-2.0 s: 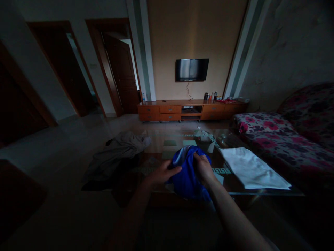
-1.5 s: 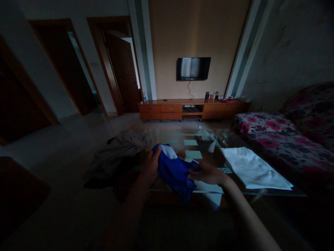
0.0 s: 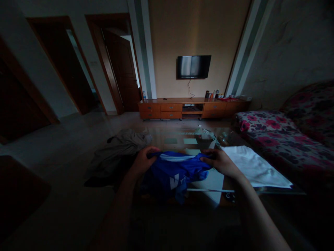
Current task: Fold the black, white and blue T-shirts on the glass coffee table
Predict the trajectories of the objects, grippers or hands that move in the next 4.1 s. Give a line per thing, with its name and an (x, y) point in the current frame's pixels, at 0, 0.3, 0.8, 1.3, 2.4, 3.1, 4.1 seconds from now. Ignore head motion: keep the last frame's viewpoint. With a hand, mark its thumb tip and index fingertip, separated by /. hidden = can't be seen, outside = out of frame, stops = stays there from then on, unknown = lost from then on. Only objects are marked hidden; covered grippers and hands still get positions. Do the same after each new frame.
blue marathon T-shirt: (173, 174) (172, 173) (174, 172) (173, 172) (175, 173) (178, 170) (185, 142)
left hand: (159, 157)/(160, 151) (158, 149)/(158, 148) (158, 149)/(158, 147) (154, 148)/(155, 146) (157, 167)/(161, 158) (152, 151)/(153, 156) (34, 27)/(47, 36)
right hand: (201, 159)/(201, 153) (201, 162)/(204, 168) (204, 153)/(208, 146) (202, 155)/(203, 151) (207, 152)/(209, 151) unknown

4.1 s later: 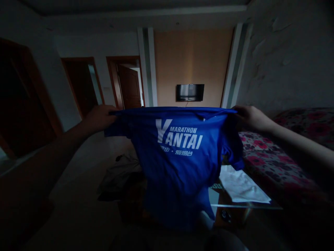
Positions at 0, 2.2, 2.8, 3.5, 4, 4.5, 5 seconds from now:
blue marathon T-shirt: (177, 164) (178, 165) (180, 178) (180, 173) (179, 171) (180, 171) (182, 178)
left hand: (117, 114)/(118, 114) (153, 134)/(148, 140) (169, 162)/(168, 157) (169, 156)/(166, 152) (167, 154)/(168, 151) (170, 165)/(169, 159) (171, 173)/(169, 166)

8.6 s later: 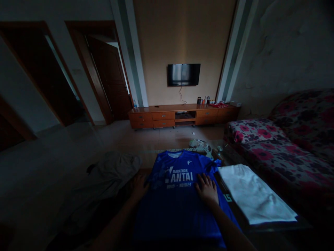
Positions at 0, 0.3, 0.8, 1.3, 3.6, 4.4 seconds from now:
left hand: (146, 183)/(146, 176) (142, 183)/(145, 177) (163, 187)/(164, 176) (166, 180)/(165, 172) unknown

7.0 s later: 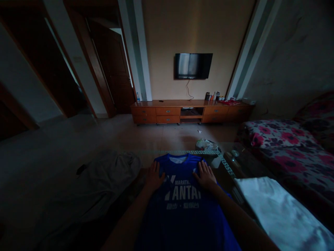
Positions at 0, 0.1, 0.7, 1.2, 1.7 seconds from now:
left hand: (164, 173)/(159, 163) (164, 171)/(159, 162) (163, 165)/(160, 158) (160, 198)/(157, 182) (161, 182)/(158, 170)
right hand: (194, 172)/(200, 163) (194, 171)/(200, 162) (198, 165)/(200, 159) (205, 192)/(208, 179) (202, 178)/(205, 167)

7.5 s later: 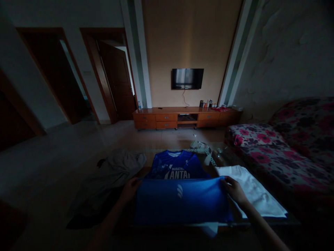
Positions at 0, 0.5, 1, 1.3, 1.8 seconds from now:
blue marathon T-shirt: (180, 191) (179, 184) stops
left hand: (143, 180)/(143, 180) (148, 171)/(147, 174) (153, 176)/(152, 172) (157, 184)/(156, 175) (157, 194)/(156, 183)
right hand: (222, 179)/(220, 181) (211, 171)/(210, 172) (205, 177)/(205, 172) (201, 184)/(202, 175) (202, 193)/(204, 182)

